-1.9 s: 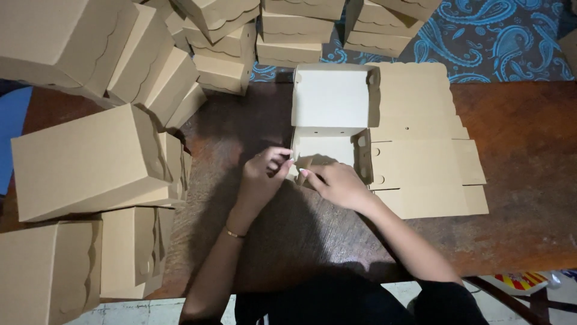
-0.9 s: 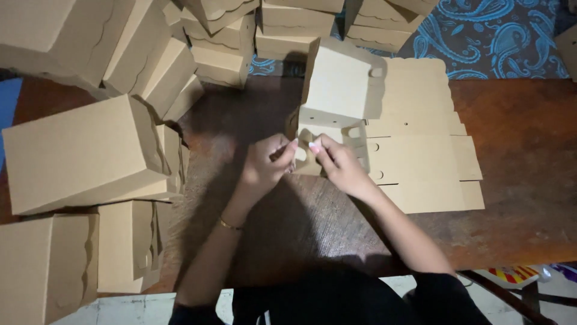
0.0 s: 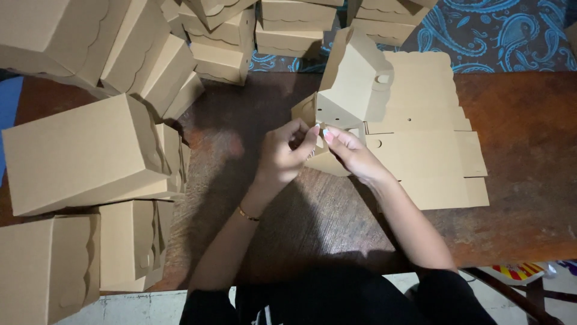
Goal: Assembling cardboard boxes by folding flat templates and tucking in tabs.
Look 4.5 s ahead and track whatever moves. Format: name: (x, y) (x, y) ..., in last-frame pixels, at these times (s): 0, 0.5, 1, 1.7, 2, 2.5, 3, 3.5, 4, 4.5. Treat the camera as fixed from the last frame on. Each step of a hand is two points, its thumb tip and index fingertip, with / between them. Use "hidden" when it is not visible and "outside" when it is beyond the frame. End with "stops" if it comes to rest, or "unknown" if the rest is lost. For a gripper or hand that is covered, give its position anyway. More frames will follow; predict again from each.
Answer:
brown cardboard box with hinged lid: (341, 112) (355, 121) (358, 119) (327, 123) (324, 125) (325, 136) (320, 156) (318, 153) (314, 152) (314, 154)
left hand: (317, 131)/(312, 144) (312, 134)/(303, 145) (322, 149)/(308, 135) (286, 169)/(283, 154) (290, 156)/(278, 150) (277, 133)/(282, 107) (270, 158)/(289, 140) (303, 175)/(304, 167) (315, 186)/(316, 157) (286, 180)/(262, 151)
right hand: (324, 132)/(309, 128) (319, 151)/(314, 146) (318, 145)/(315, 136) (374, 108)/(379, 99) (371, 109)/(363, 109) (364, 132)/(360, 121) (365, 146)/(347, 134) (351, 162)/(361, 134) (334, 182)/(349, 139) (360, 165)/(355, 147)

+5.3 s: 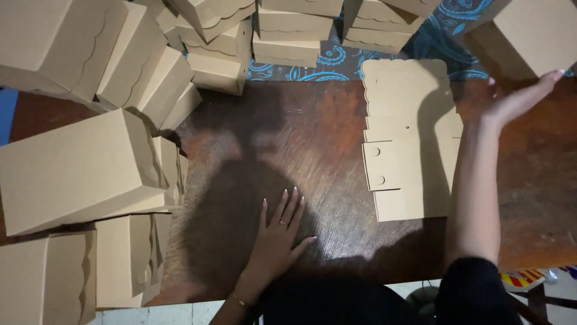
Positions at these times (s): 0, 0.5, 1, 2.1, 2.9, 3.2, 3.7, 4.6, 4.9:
brown cardboard box with hinged lid: (536, 38) (444, 33) (418, 30) stops
stack of flat cardboard templates: (420, 139) (420, 139) (420, 139) (415, 155) stops
left hand: (315, 238)/(304, 198) (315, 238)/(303, 198) (315, 238)/(303, 199) (314, 239)/(303, 199) (314, 239)/(303, 199) (314, 239)/(303, 199) (315, 238)/(303, 199) (363, 98)/(366, 70) (383, 83)/(394, 75)
right hand: (554, 79)/(549, 61) (485, 32)/(473, 37) (457, 29)/(440, 36) (425, 74)/(427, 72) (409, 62)/(416, 65) (405, 69)/(407, 63) (405, 72)/(408, 77) (417, 85)/(429, 79) (434, 84)/(440, 84)

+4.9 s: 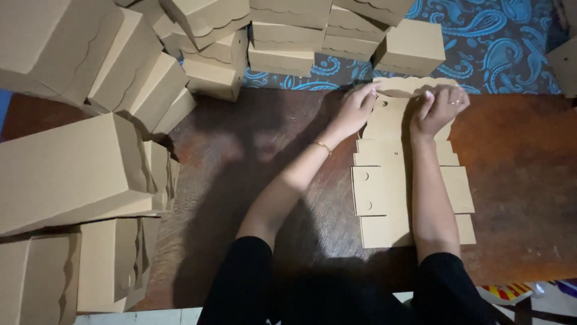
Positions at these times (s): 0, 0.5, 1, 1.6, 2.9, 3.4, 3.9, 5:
flat cardboard box template: (410, 162) (417, 161) (420, 160) (416, 162) hidden hidden (516, 226) (308, 181)
left hand: (376, 93)/(386, 85) (386, 96)/(388, 86) (393, 96)/(394, 86) (402, 113)/(392, 81) (362, 162)/(365, 124) (361, 216)/(370, 176) (361, 158)/(362, 155) (269, 195)/(262, 166)
right hand: (426, 95)/(432, 95) (450, 72)/(450, 93) (467, 68)/(468, 97) (439, 102)/(440, 107) unknown

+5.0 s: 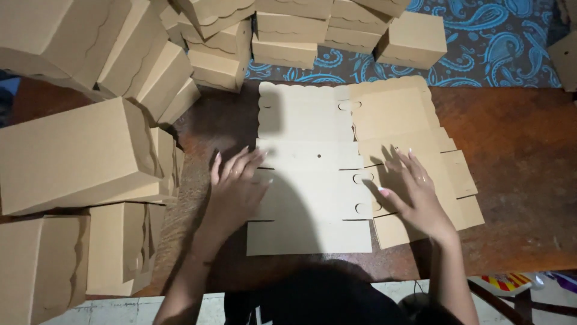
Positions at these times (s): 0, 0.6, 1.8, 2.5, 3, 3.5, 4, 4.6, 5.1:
flat cardboard box template: (308, 169) (312, 167) (303, 167) (301, 164) (300, 164) (298, 164) (300, 163) (293, 161) (299, 175)
left hand: (270, 182)/(263, 154) (267, 238)/(248, 204) (248, 217)/(253, 192) (324, 251)/(297, 194) (300, 242)/(277, 200) (274, 253)/(268, 214) (268, 197)/(259, 178) (311, 223)/(308, 180) (277, 188)/(277, 157)
right hand: (379, 193)/(384, 165) (375, 209)/(380, 182) (403, 200)/(372, 180) (338, 237)/(331, 190) (337, 237)/(345, 201) (347, 247)/(342, 211) (336, 196)/(338, 174) (315, 205)/(309, 176) (330, 229)/(322, 209)

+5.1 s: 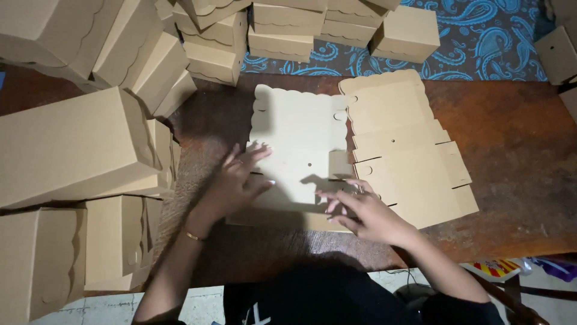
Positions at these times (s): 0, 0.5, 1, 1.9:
flat cardboard box template: (298, 168) (302, 151) stops
left hand: (276, 182)/(275, 151) (221, 160)/(240, 146) (261, 172)/(238, 144) (252, 160)/(234, 130)
right hand: (330, 221)/(322, 201) (359, 172)/(361, 175) (294, 168)/(296, 134) (293, 175)/(287, 152)

